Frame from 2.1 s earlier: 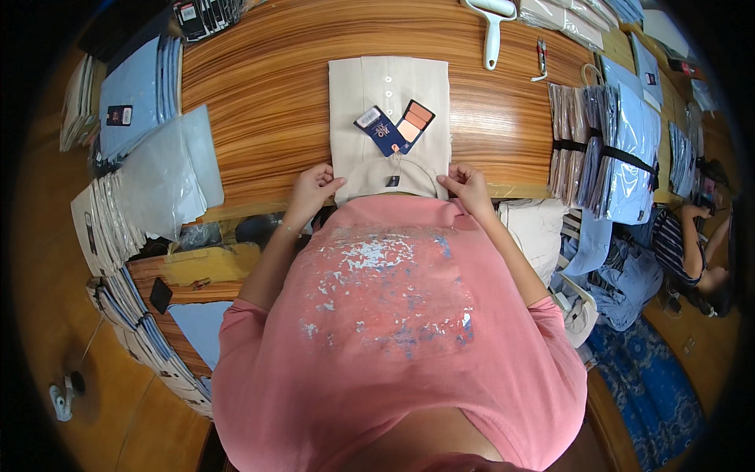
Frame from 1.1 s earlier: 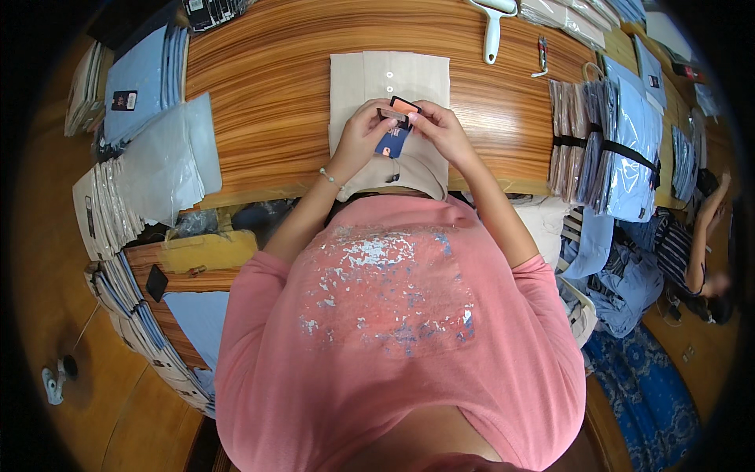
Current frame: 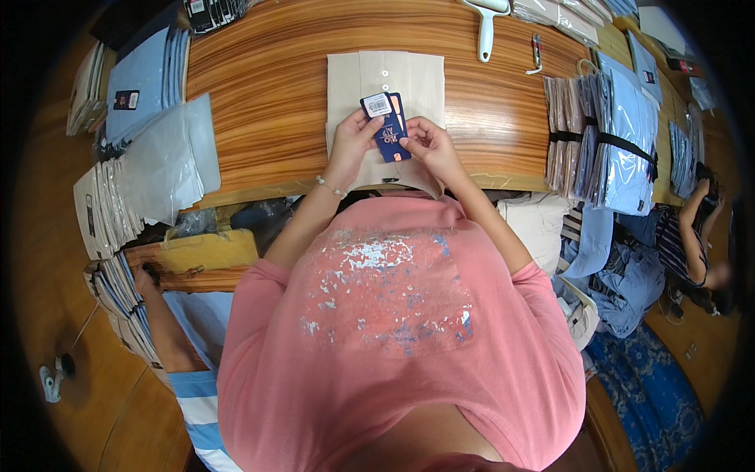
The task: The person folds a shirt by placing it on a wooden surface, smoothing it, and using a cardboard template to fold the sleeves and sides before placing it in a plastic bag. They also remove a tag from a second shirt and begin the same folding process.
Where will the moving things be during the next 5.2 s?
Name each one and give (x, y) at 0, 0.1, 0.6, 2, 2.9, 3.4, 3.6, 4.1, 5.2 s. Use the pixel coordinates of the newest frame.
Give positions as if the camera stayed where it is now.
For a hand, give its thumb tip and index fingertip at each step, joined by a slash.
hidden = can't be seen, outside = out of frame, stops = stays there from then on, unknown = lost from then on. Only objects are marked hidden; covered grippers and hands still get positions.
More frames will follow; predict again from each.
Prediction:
navy blue hang tags: (387, 127) (384, 132) (405, 106) (417, 120) (429, 121) (426, 117) (424, 110) (403, 102) (390, 112)
left hand: (378, 115)/(385, 110) (383, 121)/(384, 111) (384, 168)/(382, 157) (393, 149)/(400, 137) (396, 158)/(401, 153) (397, 149)/(406, 155) (395, 145)/(401, 145) (401, 186)/(417, 168) (185, 152)/(161, 153)
right hand: (398, 140)/(399, 130) (391, 143)/(389, 136) (412, 112)/(419, 88) (424, 106)/(411, 102) (432, 107)/(417, 93) (425, 118)/(416, 84) (419, 111)/(428, 88) (405, 100)/(410, 66) (396, 92)/(393, 73)

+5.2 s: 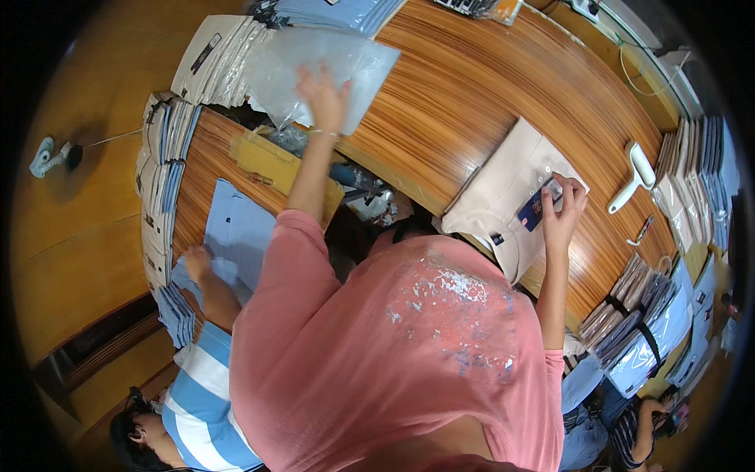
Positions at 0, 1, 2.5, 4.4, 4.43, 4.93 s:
clear plastic bag: (324, 77) (301, 70) (602, 98) (565, 131) (565, 131) (570, 125)
left hand: (347, 79)/(327, 60) (330, 87)/(305, 70) (561, 102)/(557, 101) (525, 113)/(519, 106) stops
right hand: (547, 190)/(555, 175) (313, 54)/(315, 52) (594, 159)/(613, 163) (580, 174)/(580, 181) stops

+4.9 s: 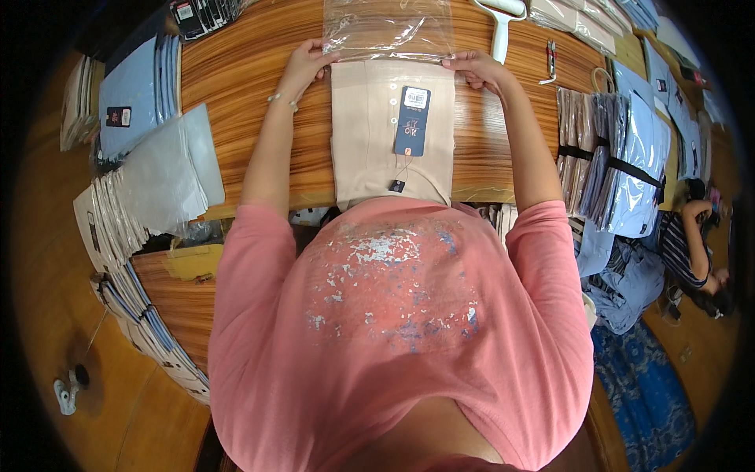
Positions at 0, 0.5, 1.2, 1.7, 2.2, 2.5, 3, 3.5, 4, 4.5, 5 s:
folded beige shirt: (393, 131) (393, 131) (393, 131) (393, 131) (387, 134) (377, 77) (366, 52) (372, 79) (375, 77) (392, 45) (387, 47)
navy blue hang tags: (412, 120) (412, 120) (412, 120) (412, 120) (412, 120) (394, 54) (381, 30) (389, 58) (387, 57) hidden hidden
clear plastic bag: (388, 26) (389, 40) (392, 71) (386, 107) (386, 126) (375, 82) (365, 64) (368, 84) (370, 78) (389, 52) (389, 57)
left hand: (339, 55)/(331, 47) (347, 76)/(345, 63) (340, 133)/(341, 112) (340, 187)/(341, 166) (339, 197)/(335, 203) (333, 149)/(326, 152) (347, 160)/(330, 115) (379, 153)/(377, 101) (372, 135)/(366, 92) (384, 112)/(387, 103) (376, 134)/(382, 123)
right hand: (442, 64)/(448, 68) (449, 64)/(449, 64) (443, 133)/(443, 127) (442, 186)/(443, 183) (441, 192)/(443, 196) (432, 140)/(440, 146) (424, 130)/(430, 141) (413, 154)/(417, 163) (392, 115)/(386, 107) (434, 69)/(444, 48) (403, 106)/(392, 94)

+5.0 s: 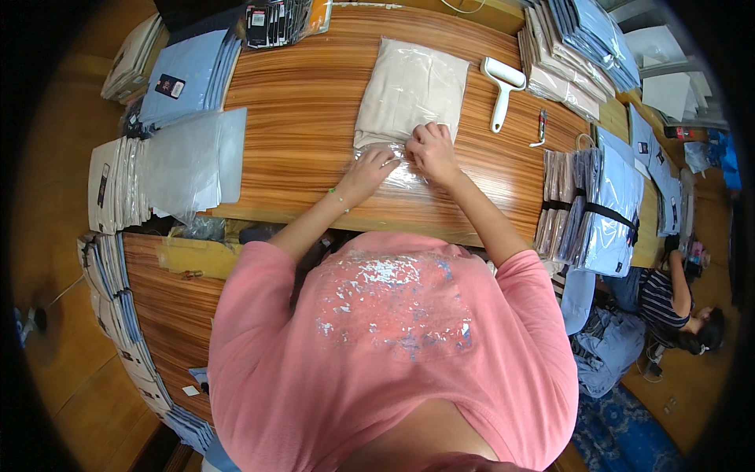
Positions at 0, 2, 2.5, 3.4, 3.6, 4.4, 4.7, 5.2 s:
clear plastic bag: (409, 109) (413, 112) (412, 115) (412, 109) (412, 112) (414, 114) (412, 115) (404, 129)
left hand: (386, 173)/(393, 164) (412, 146)/(432, 132) stops
right hand: (413, 152)/(406, 140) (365, 175)/(363, 169) (361, 197)/(360, 192) (405, 198)/(402, 192) (405, 222)/(401, 214) (439, 206)/(437, 195) (443, 224)/(440, 212) (455, 174)/(450, 163)

